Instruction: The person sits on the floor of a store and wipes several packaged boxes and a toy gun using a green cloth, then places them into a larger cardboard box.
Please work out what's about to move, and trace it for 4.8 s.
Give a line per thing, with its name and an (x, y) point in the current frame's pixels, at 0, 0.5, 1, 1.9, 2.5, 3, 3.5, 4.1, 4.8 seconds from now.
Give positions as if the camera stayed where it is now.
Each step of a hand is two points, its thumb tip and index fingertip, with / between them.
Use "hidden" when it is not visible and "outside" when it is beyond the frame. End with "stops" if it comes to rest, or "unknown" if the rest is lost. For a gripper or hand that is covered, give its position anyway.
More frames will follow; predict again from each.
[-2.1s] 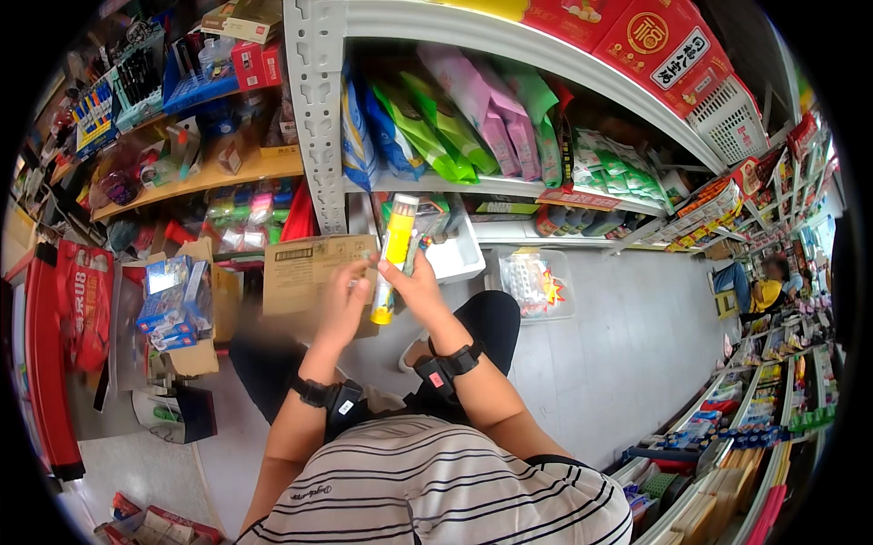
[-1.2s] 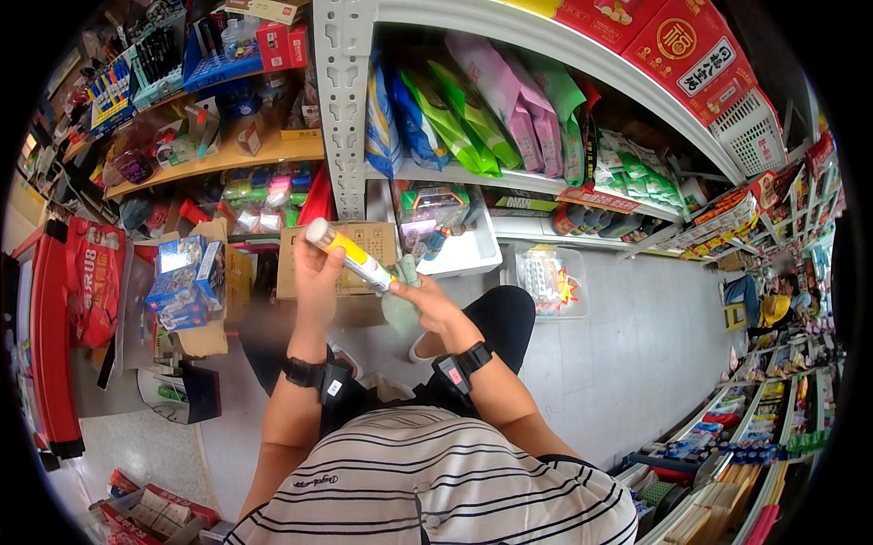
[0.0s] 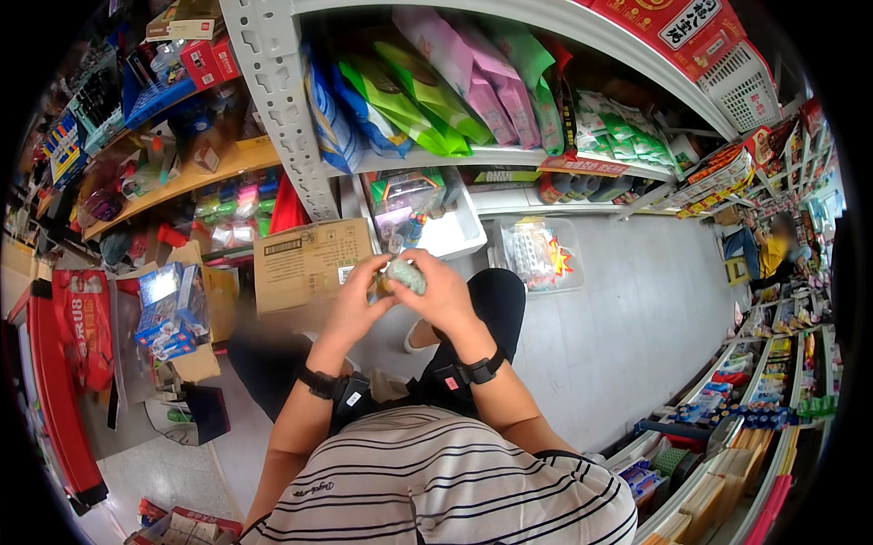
green cloth: (406, 277) (432, 227) (408, 224) (407, 242) (414, 241) (405, 265) (384, 248) (387, 234) (336, 299)
yellow and white pencil tube: (386, 282) (418, 233) (399, 240) (399, 237) stops
rainbow-labeled colored pencil tube: (396, 243) (396, 243) hidden hidden (393, 250) (371, 276) (369, 285) (366, 292) (308, 251)
left hand: (389, 294)/(384, 262) (327, 278)/(322, 256) (308, 283)/(303, 265) (307, 288)/(301, 272) (319, 292)/(316, 272) (375, 299)/(360, 267) (377, 312)/(364, 281) (365, 292)/(377, 288) (290, 264)/(317, 249)
right hand: (395, 283)/(407, 257) (425, 236)/(437, 218) (407, 233)/(411, 217) (404, 248)/(416, 235) (399, 249)/(413, 233) (397, 257)/(394, 240) (375, 251)/(370, 241) (380, 239)/(373, 226) (342, 312)/(333, 268)

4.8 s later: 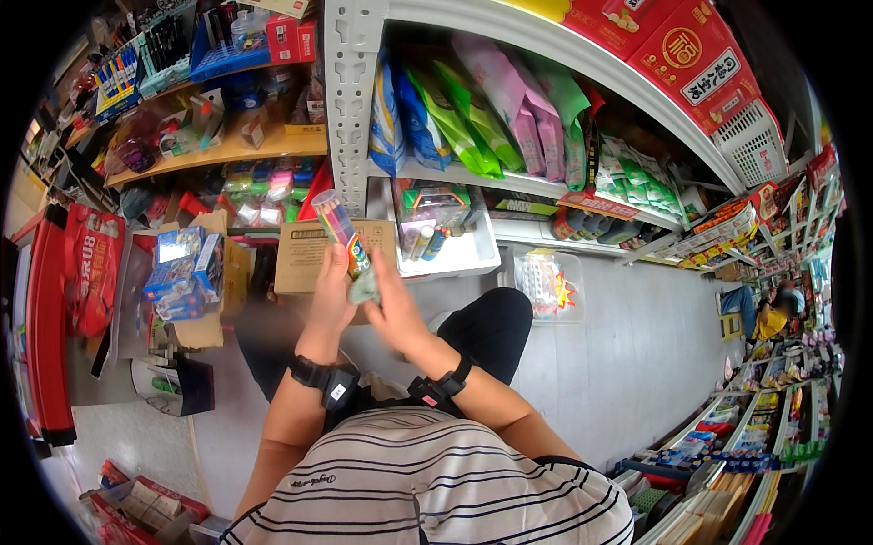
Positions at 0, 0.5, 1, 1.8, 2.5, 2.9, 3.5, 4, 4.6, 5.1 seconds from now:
green cloth: (364, 285) (390, 312) (410, 289) (464, 257) (421, 252) (417, 255) (423, 237) (414, 234) (456, 215) (441, 267)
rainbow-labeled colored pencil tube: (344, 237) (365, 251) (372, 253) (437, 257) (410, 257) (409, 258) (413, 245) (411, 245) (409, 215) (391, 265)
left hand: (329, 242)/(354, 235) (367, 254)/(372, 235) (382, 268)/(375, 245) (360, 274)/(352, 248) (313, 274)/(307, 254) (311, 273)/(306, 254) (309, 275)/(302, 257) (299, 277)/(292, 260) (347, 272)/(341, 249) (390, 288)/(381, 254)
right hand: (367, 298)/(367, 255) (384, 291)/(375, 279) (401, 284)/(398, 271) (448, 256)/(464, 243) (416, 258)/(428, 246) (410, 261)/(423, 250) (419, 241)/(429, 232) (412, 244)/(428, 232) (434, 216)/(445, 200) (437, 234)/(433, 222)

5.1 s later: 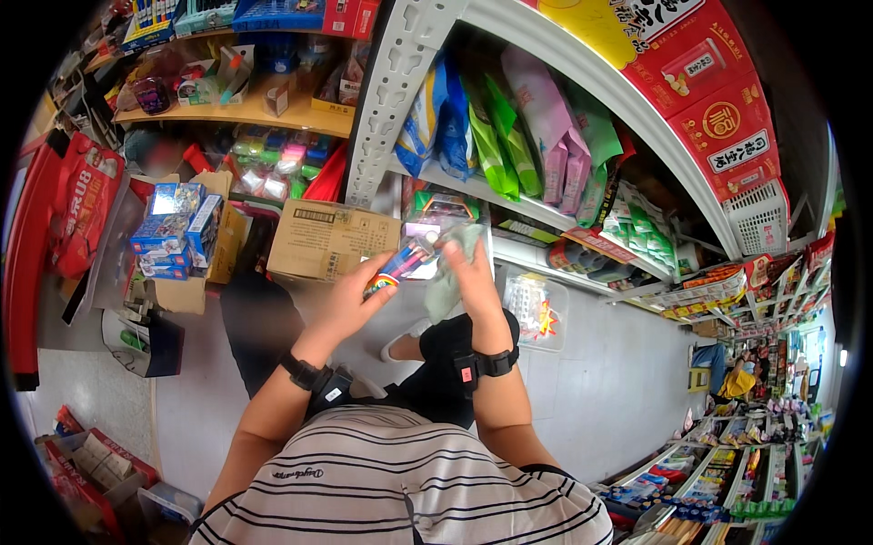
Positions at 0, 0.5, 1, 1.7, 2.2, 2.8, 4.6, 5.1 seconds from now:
green cloth: (449, 279) (430, 247) (379, 251) (366, 327) (391, 315) (438, 282) (419, 242) (431, 240)
rainbow-labeled colored pencil tube: (400, 267) (401, 284) (369, 243) (349, 245) (347, 250) (401, 272) (407, 256) (412, 255)
left hand: (394, 291)/(391, 254) (393, 305)/(397, 265) (367, 264)/(363, 234) (341, 249)/(341, 218) (361, 264)/(349, 225) (385, 289)/(392, 255) (298, 251)/(295, 238) (298, 253)/(296, 240)
right hand: (453, 246)/(449, 232) (425, 241)/(410, 234) (373, 268)/(388, 222) (347, 306)/(348, 292) (385, 283)/(377, 286) (427, 279)/(440, 251) (411, 248)/(418, 236) (426, 240)/(434, 233)

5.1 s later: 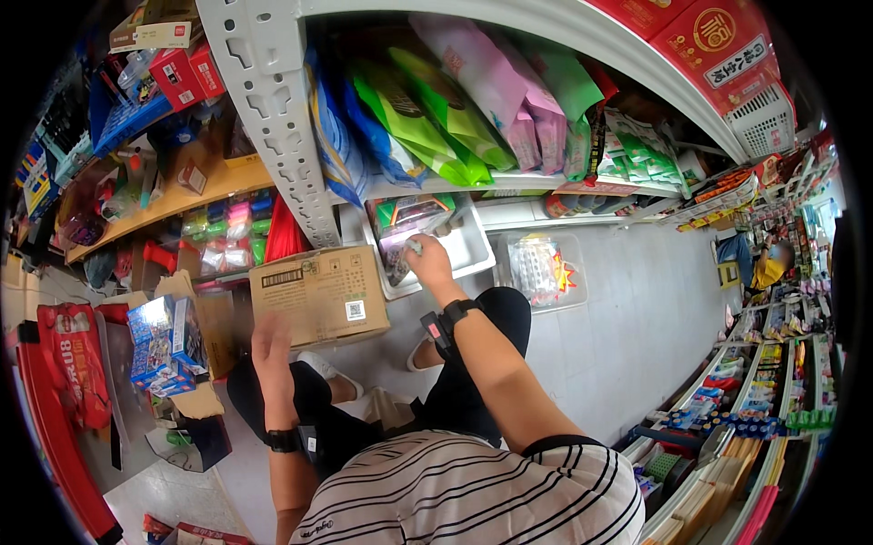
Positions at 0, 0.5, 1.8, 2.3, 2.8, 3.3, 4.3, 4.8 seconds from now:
green cloth: (413, 247) (420, 296) (406, 297) (420, 299) (427, 312) (411, 320) (335, 320) (334, 303)
left hand: (279, 330)/(272, 315) (287, 331)/(280, 315) (284, 338)/(278, 324) (289, 337)/(283, 321) (297, 335)/(291, 319) (306, 334)/(300, 317) (209, 353)/(189, 350) (188, 355)/(151, 358)
right hand: (407, 250)/(414, 237) (423, 269)/(422, 268) (404, 265)/(398, 275) (417, 262)/(410, 273) (424, 279)/(416, 283) (416, 287)/(405, 291) (334, 299)/(335, 293) (341, 301)/(345, 269)

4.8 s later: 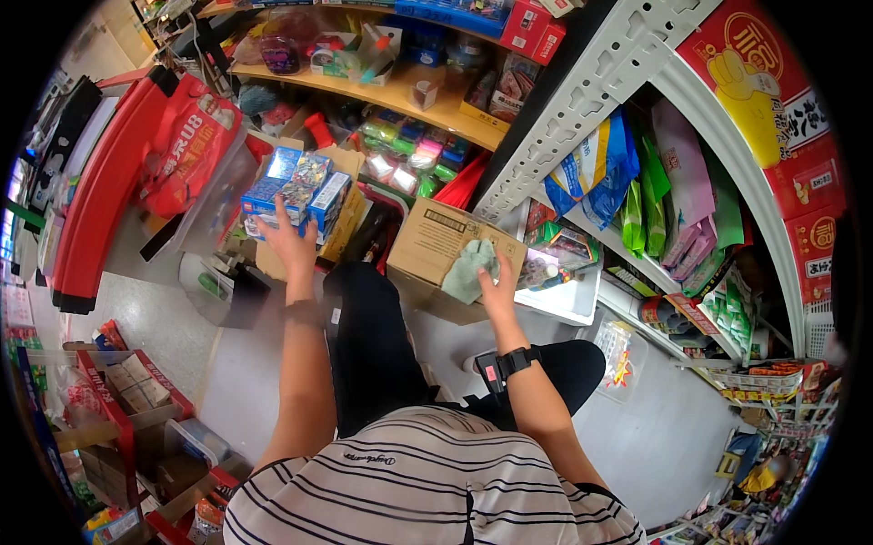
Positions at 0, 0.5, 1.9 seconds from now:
small blue toy box: (273, 202) (254, 191) (579, 285)
left hand: (312, 220)/(277, 195) (270, 215)/(255, 205) (452, 283)/(459, 262)
right hand: (478, 271)/(496, 250) (474, 278)/(486, 257) (568, 309)/(582, 311)

